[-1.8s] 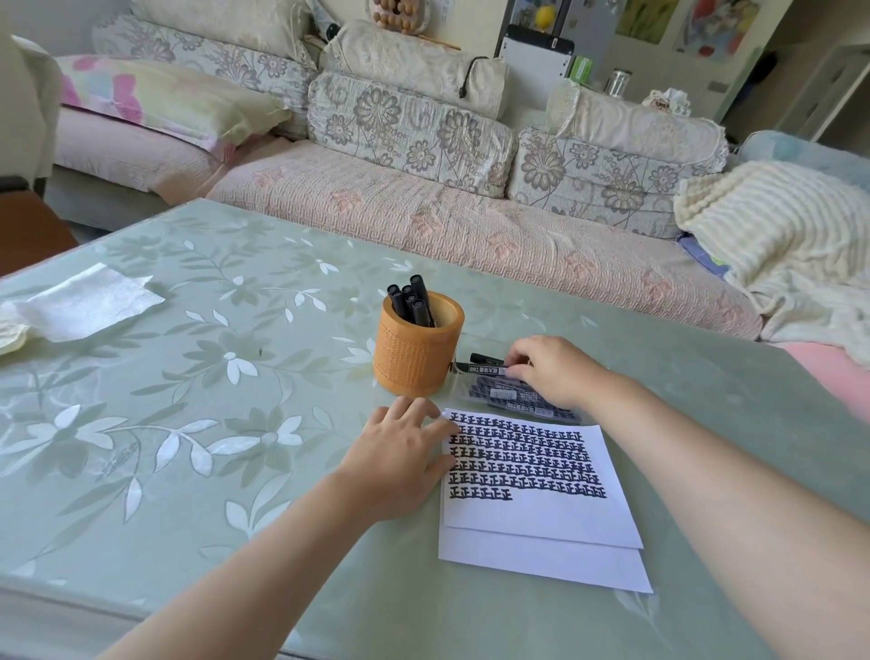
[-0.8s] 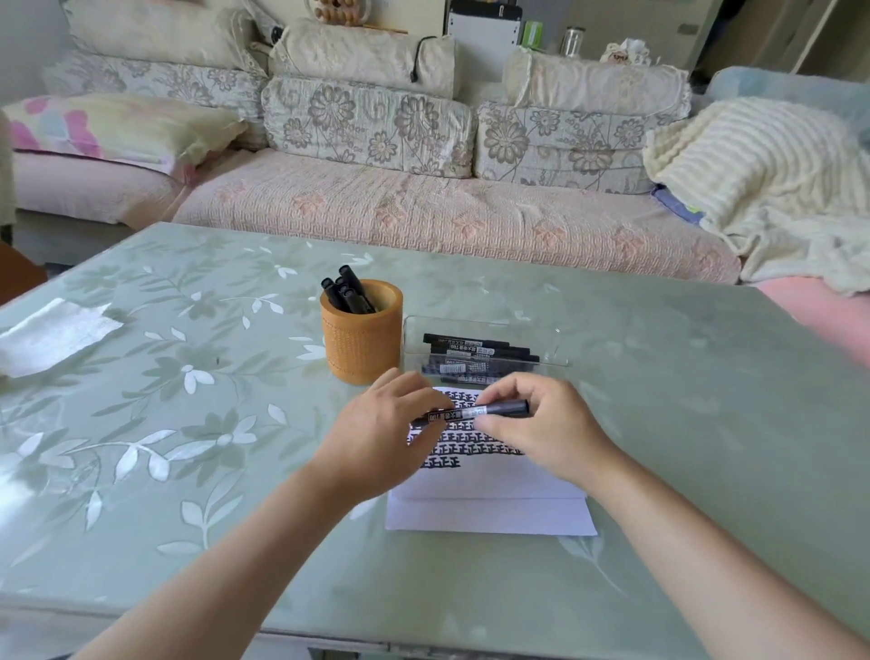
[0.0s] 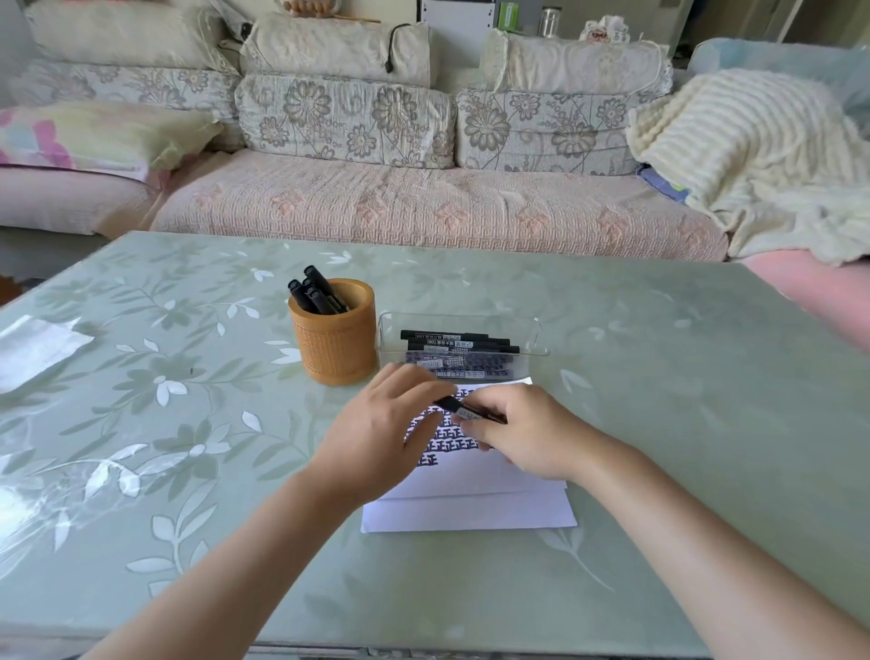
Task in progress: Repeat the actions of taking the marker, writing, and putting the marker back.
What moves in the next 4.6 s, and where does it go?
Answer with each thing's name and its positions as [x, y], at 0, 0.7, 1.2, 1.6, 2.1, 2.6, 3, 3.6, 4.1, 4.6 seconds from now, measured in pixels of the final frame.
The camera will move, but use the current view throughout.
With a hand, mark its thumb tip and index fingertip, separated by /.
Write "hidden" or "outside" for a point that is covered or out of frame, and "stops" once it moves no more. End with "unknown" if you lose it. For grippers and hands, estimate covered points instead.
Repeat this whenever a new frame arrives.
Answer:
black marker: [474, 412] [444, 415] [442, 415] [462, 407] [461, 387] [493, 422] [495, 446] [492, 454] stops
black marker cap: [447, 403] [425, 413] [420, 415] [359, 399] [343, 418] [340, 428] stops
left hand: [437, 406]/[451, 385] [427, 411]/[428, 411] [407, 408]/[411, 433] [360, 398]/[365, 400] [355, 413]/[349, 404] [419, 505]/[426, 495] stops
right hand: [459, 420]/[476, 437] [445, 417]/[479, 430] [443, 423]/[444, 417] [459, 411]/[451, 401] [475, 403]/[442, 405] [461, 418]/[449, 415] [452, 451]/[476, 453] [457, 455]/[479, 455] [458, 458]/[478, 459] [453, 461]/[475, 461]

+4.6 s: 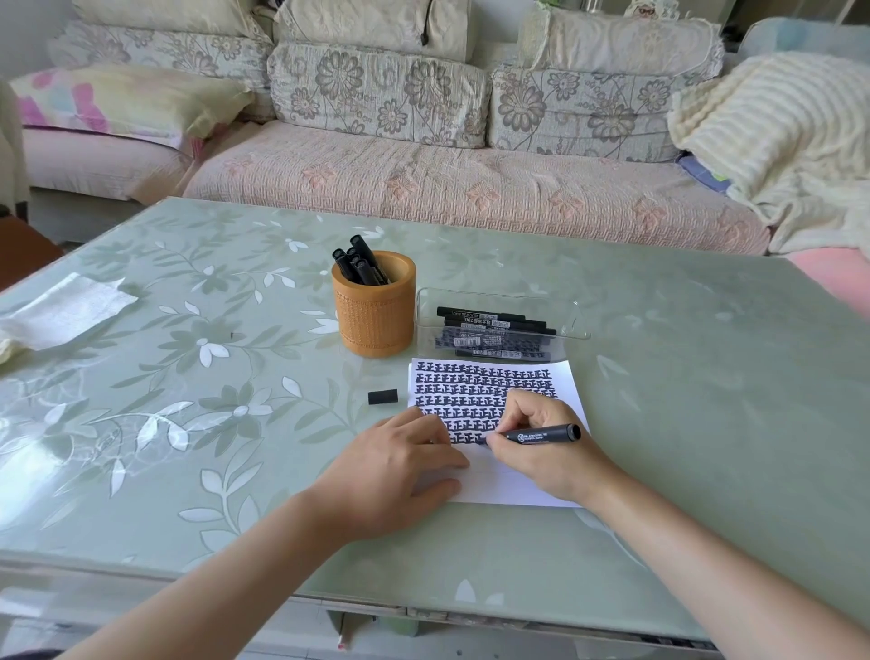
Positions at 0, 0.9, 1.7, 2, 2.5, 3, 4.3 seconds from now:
black marker: [534, 435] [520, 379] [476, 391] [473, 393] [465, 390] [467, 374] [414, 256]
black marker cap: [383, 397] [384, 395] [411, 389] [418, 391] [438, 388] [443, 368] hidden
left hand: [458, 480]/[467, 465] [385, 393]/[390, 377] [410, 397]/[416, 386] [418, 398]/[426, 390] [427, 387]/[431, 391] [456, 370]/[455, 370] [399, 254]/[405, 239]
right hand: [492, 437]/[515, 438] [517, 379]/[479, 352] [479, 398]/[472, 386] [474, 401]/[467, 389] [460, 401]/[457, 378] [472, 380]/[463, 371] [407, 261]/[404, 270]

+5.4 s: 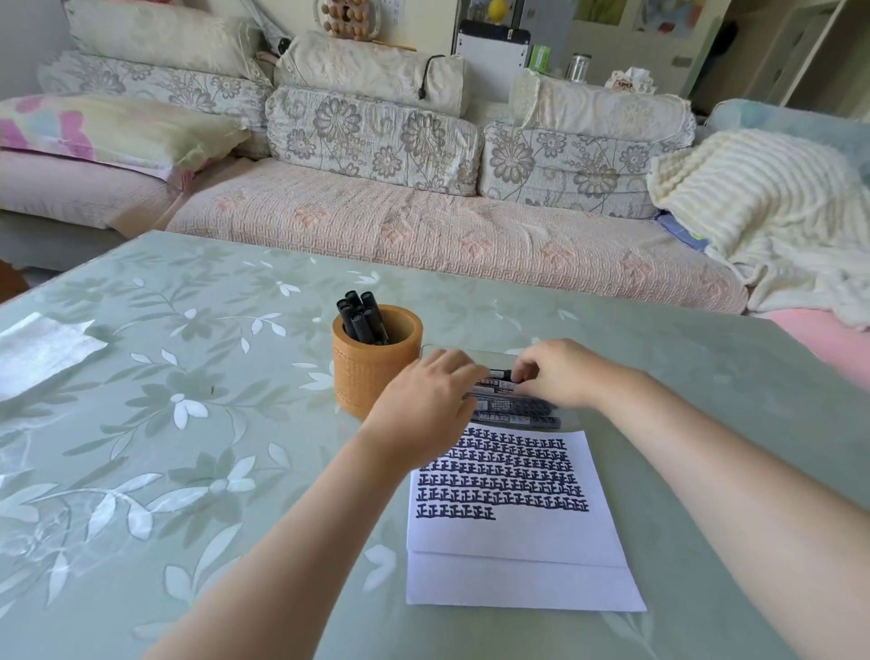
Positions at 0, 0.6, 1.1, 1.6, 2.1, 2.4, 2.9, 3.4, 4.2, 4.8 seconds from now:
black marker: [499, 374] [511, 369] [551, 400] [573, 469] [540, 495] [528, 481] [517, 486] [549, 460] [575, 486] [561, 509]
black marker cap: hidden hidden [574, 354] [544, 455] [522, 496] [514, 480] [483, 481] [382, 458] stops
left hand: [474, 392]/[486, 365] [475, 379]/[484, 351] [542, 429]/[532, 408] [541, 465]/[553, 426] [529, 501]/[520, 492] [521, 479]/[501, 489] [491, 478]/[468, 484] [392, 456]/[387, 450] [479, 580]/[491, 554] [478, 571]/[488, 553]
right hand: [514, 391]/[513, 381] [517, 374]/[509, 364] [553, 376]/[548, 387] [555, 464]/[556, 480] [540, 493]/[551, 515] [536, 489]/[548, 491] [526, 493]/[519, 483] [555, 476]/[529, 453] [545, 493]/[533, 473] [519, 512]/[539, 513]

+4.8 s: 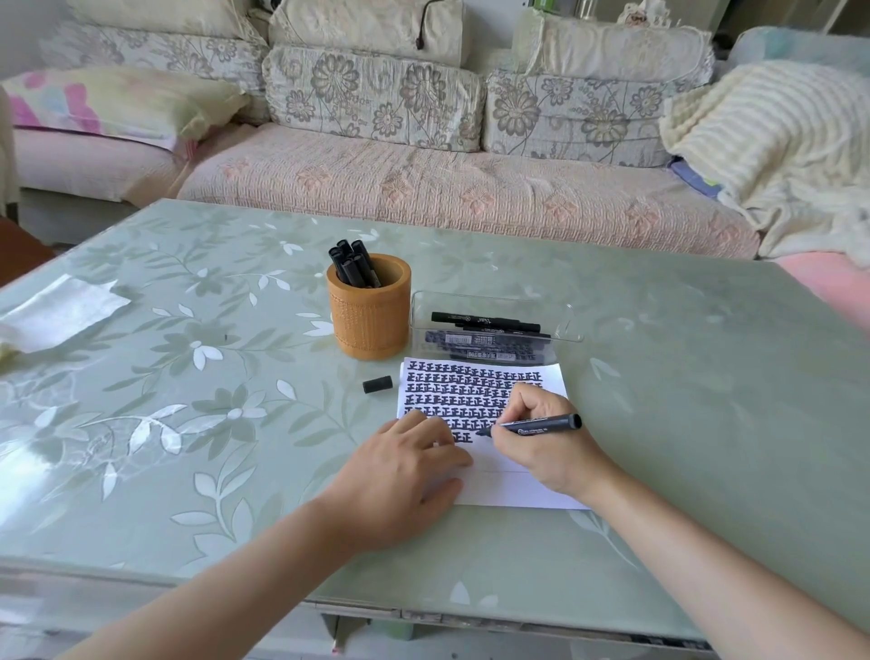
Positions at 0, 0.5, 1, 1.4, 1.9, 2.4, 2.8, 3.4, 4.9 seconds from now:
black marker: [534, 426] [528, 430] [530, 432] [530, 435] [549, 414] [502, 396] [486, 387] [471, 395] [410, 220]
black marker cap: [378, 384] [378, 384] [378, 384] [378, 384] [378, 384] [381, 383] [395, 373] [429, 395] [417, 181]
left hand: [458, 475]/[468, 462] [458, 473]/[468, 463] [458, 474]/[468, 463] [458, 474]/[468, 462] [458, 474]/[470, 463] [382, 390]/[389, 371] [394, 382]/[400, 373] [430, 403]/[440, 393] [339, 273]/[313, 237]
right hand: [498, 429]/[516, 430] [497, 436]/[513, 432] [498, 440]/[514, 435] [494, 442]/[509, 440] [504, 417]/[519, 419] [505, 376]/[475, 355] [487, 398]/[474, 376] [481, 400]/[462, 387] [407, 222]/[408, 219]

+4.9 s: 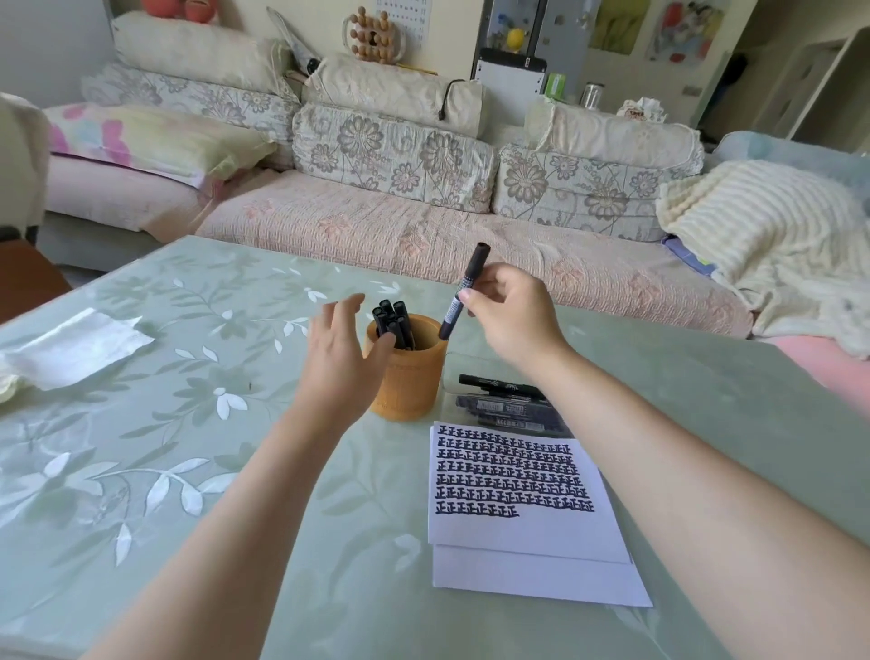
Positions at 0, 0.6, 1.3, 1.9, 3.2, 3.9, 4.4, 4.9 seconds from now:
black marker: [464, 291] [424, 329] hidden hidden hidden hidden hidden hidden
black marker: hidden hidden [496, 385] [512, 404] [536, 490] [520, 479] [532, 460] [566, 472]
black marker cap: hidden hidden hidden hidden [528, 489] [507, 477] [417, 451] [411, 450]
left hand: [386, 335]/[362, 297] [414, 324]/[390, 272] [413, 329]/[413, 297] [491, 396]/[498, 373] [526, 489]/[521, 484] [501, 474]/[495, 479] [418, 452]/[426, 447] [421, 444]/[421, 430]
right hand: [460, 293]/[462, 291] [418, 331]/[418, 350] [520, 389]/[513, 388] [530, 410]/[515, 394] [544, 491]/[565, 517] [524, 486]/[542, 494] [549, 464]/[533, 465] [585, 470]/[537, 455]

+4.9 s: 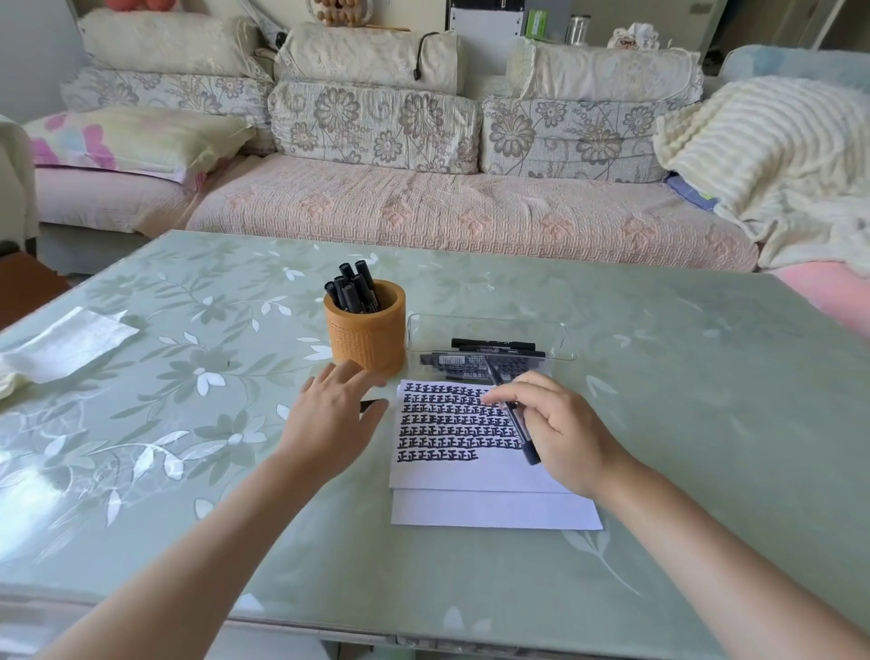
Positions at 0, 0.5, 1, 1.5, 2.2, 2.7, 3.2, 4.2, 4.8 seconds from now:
black marker: [514, 412] [531, 442] [535, 448] [533, 452] [532, 456] [547, 438] [509, 409] [478, 403] [460, 414]
black marker cap: [368, 406] [369, 407] [369, 407] [369, 407] [369, 407] [369, 407] [379, 405] [417, 402] [423, 413]
left hand: [382, 400]/[381, 388] [458, 492]/[471, 480] [458, 493]/[471, 488] [458, 492]/[474, 485] [458, 493]/[473, 487] [457, 492]/[473, 485] [386, 408]/[395, 386] [415, 410]/[425, 398] [430, 412]/[437, 407]
right hand: [533, 409]/[484, 399] [497, 443]/[496, 433] [494, 448]/[515, 454] [497, 451]/[517, 455] [494, 456]/[513, 460] [507, 445]/[525, 447] [512, 413]/[479, 371] [485, 408]/[474, 395] [463, 423]/[457, 404]

